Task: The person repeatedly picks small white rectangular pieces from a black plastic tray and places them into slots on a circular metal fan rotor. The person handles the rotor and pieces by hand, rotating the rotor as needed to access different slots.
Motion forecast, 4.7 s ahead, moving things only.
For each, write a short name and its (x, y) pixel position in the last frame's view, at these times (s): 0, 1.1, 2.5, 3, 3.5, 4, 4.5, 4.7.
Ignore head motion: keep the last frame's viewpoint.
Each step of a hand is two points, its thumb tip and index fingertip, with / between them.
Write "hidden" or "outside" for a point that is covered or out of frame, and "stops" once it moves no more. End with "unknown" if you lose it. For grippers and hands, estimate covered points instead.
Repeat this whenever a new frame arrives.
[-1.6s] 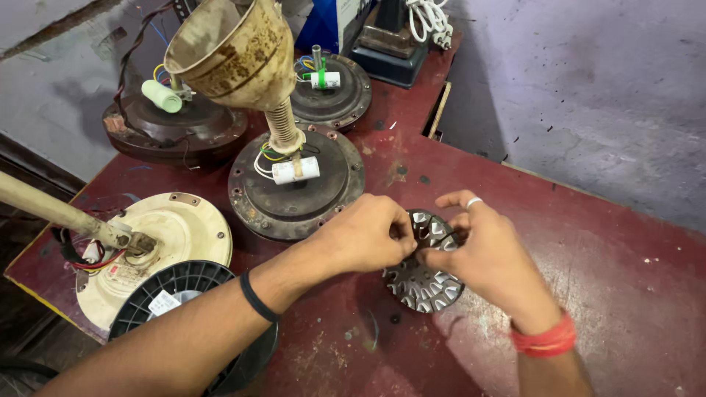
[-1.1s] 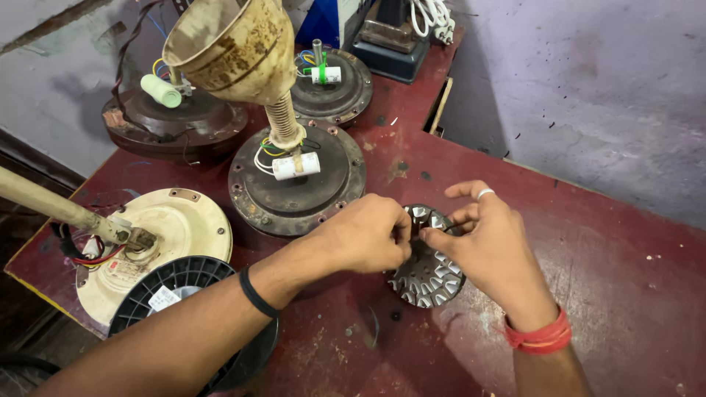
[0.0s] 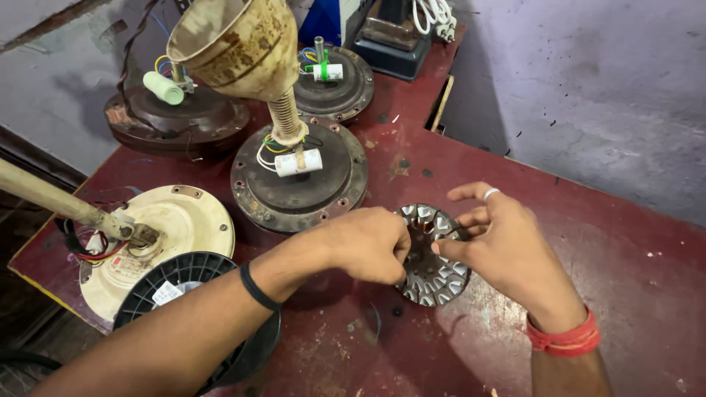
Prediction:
left hand: (390, 275)/(384, 272) (430, 231)/(430, 244) (438, 220)/(422, 218) (434, 228)/(411, 209) (433, 240)/(411, 223) (420, 215)/(415, 213) (412, 211)/(409, 213) (408, 214)/(410, 219)
right hand: (434, 248)/(452, 199) (458, 258)/(432, 244) (456, 216)/(453, 213) (450, 208)/(449, 207) (454, 213)/(453, 211) (458, 220)/(455, 207) (459, 222)/(451, 212) (457, 220)/(450, 213)

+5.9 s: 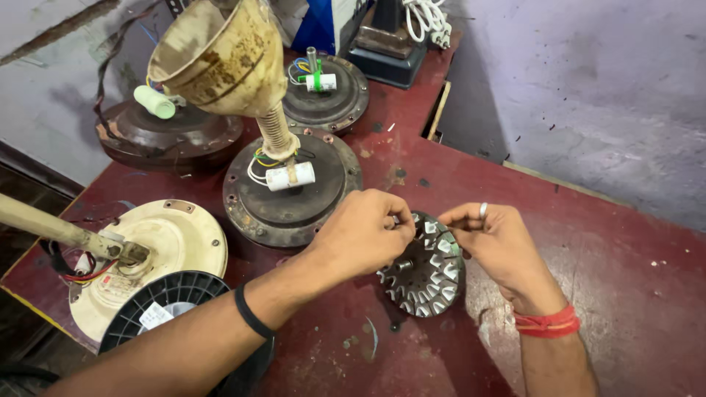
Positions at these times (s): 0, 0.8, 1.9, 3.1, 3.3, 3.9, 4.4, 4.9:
left hand: (404, 229)/(405, 236) (422, 248)/(403, 248) (416, 259)/(395, 261) (394, 267)/(383, 274) (392, 271)/(382, 275) (396, 304)/(380, 301) (419, 342)/(398, 342) (433, 211)/(416, 244)
right hand: (450, 234)/(437, 225) (452, 228)/(440, 218) (427, 236)/(433, 219) (421, 237)/(440, 206) (422, 245)/(436, 214) (421, 248)/(441, 207) (433, 278)/(417, 241) (449, 237)/(446, 225)

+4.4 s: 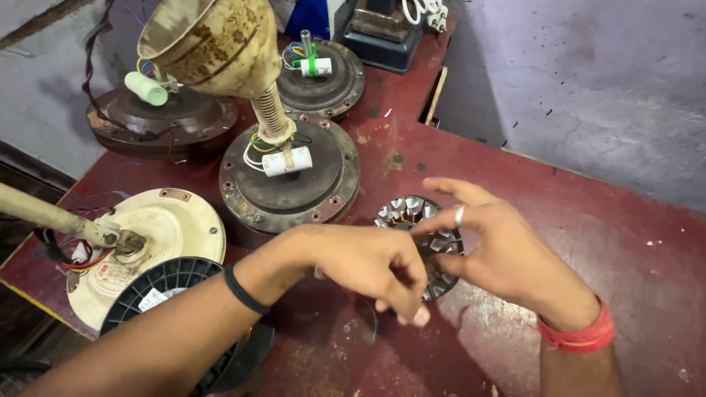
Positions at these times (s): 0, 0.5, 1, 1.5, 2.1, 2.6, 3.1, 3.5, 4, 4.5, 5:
left hand: (419, 322)/(398, 324) (432, 194)/(416, 228) (425, 196)/(414, 221) (407, 202)/(414, 203) (410, 202)/(409, 200) (423, 217)/(411, 213) (420, 228)/(408, 223) (408, 227)/(404, 227) (405, 225)/(401, 226) (404, 229)/(398, 229) (402, 233)/(396, 234)
right hand: (433, 261)/(417, 224) (448, 220)/(445, 208) (444, 212)/(442, 198) (449, 207)/(446, 196) (453, 210)/(444, 200) (451, 221)/(435, 214) (458, 220)/(436, 221) (457, 206)/(441, 220) (422, 232)/(440, 191) (421, 226)/(436, 197) (426, 228)/(439, 197)

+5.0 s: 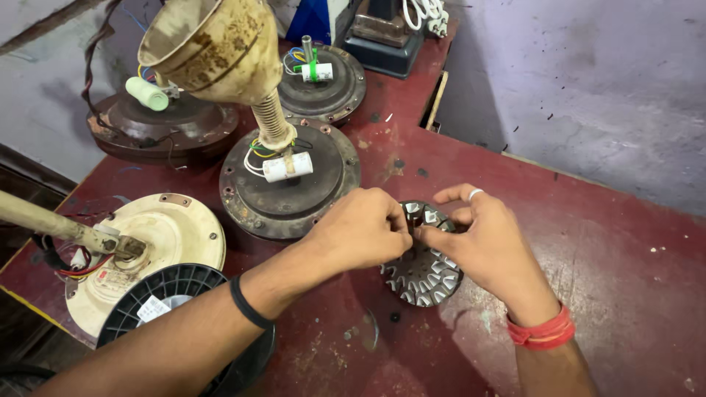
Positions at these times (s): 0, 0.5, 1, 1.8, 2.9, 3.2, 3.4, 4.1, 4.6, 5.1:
round slotted metal fan rotor: (421, 255) (423, 255) (420, 256) (403, 255) (403, 255) (403, 255) (403, 255) (403, 255) (403, 255) (416, 255)
black ribbed plastic spool: (182, 332) (182, 332) (182, 332) (182, 332) (183, 310) (219, 302) (216, 297) (207, 312) (235, 300) (235, 300)
left hand: (403, 240)/(397, 241) (410, 251)/(394, 250) (402, 213)/(400, 220) (388, 183)/(379, 182) (245, 357)/(196, 229) (274, 384)/(245, 220) outside/(253, 249) (235, 386)/(210, 245) (374, 276)/(351, 238) (406, 245)/(386, 245)
right hand: (427, 234)/(439, 203) (426, 232)/(440, 201) (425, 250)/(416, 214) (479, 229)/(477, 242) (443, 264)/(444, 282) (300, 346)/(285, 280) (330, 324)/(297, 255) (366, 323)/(366, 313) (449, 237)/(476, 200) (457, 230)/(445, 224)

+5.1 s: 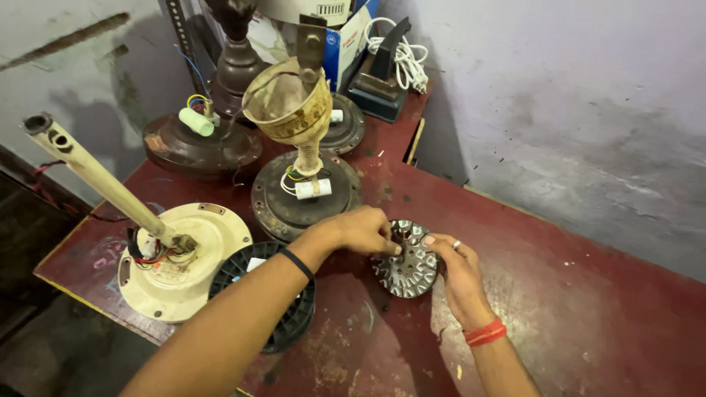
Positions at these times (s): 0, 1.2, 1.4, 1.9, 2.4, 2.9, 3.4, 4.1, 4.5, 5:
left hand: (396, 252)/(379, 253) (398, 254)/(384, 253) (397, 260)/(385, 254) (379, 270)/(381, 275) (402, 226)/(401, 237) (416, 220)/(403, 232) (410, 221)/(403, 221) (409, 217)/(406, 211) (407, 219)/(406, 213) (401, 220)/(400, 221)
right hand: (432, 243)/(423, 239) (409, 245)/(407, 246) (405, 245)/(411, 237) (406, 257)/(400, 240) (403, 256)/(405, 243) (418, 245)/(420, 231) (426, 234)/(426, 226) (441, 231)/(430, 228) stops

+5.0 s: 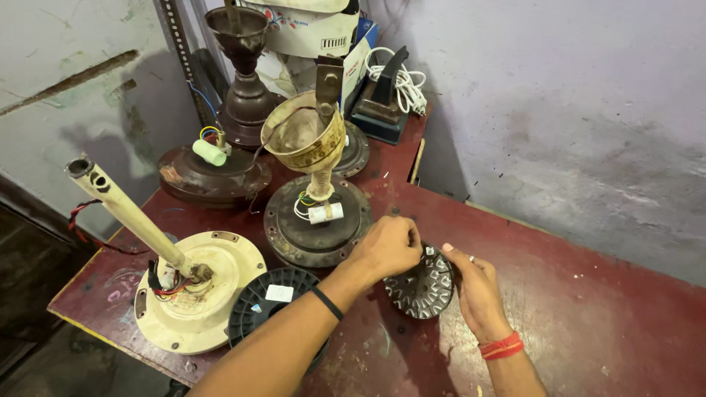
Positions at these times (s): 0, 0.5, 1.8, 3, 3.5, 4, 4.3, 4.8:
left hand: (413, 246)/(412, 246) (415, 245)/(417, 242) (415, 263)/(426, 259) (414, 258)/(418, 253) (416, 262)/(421, 256) (412, 260)/(416, 257) (412, 264)/(418, 258) (416, 259)/(417, 253)
right hand: (450, 251)/(441, 253) (454, 248)/(441, 252) (469, 237)/(434, 258) (457, 243)/(427, 261) (465, 241)/(432, 258) (468, 239)/(431, 259) (465, 241)/(432, 259) (438, 257)/(430, 261)

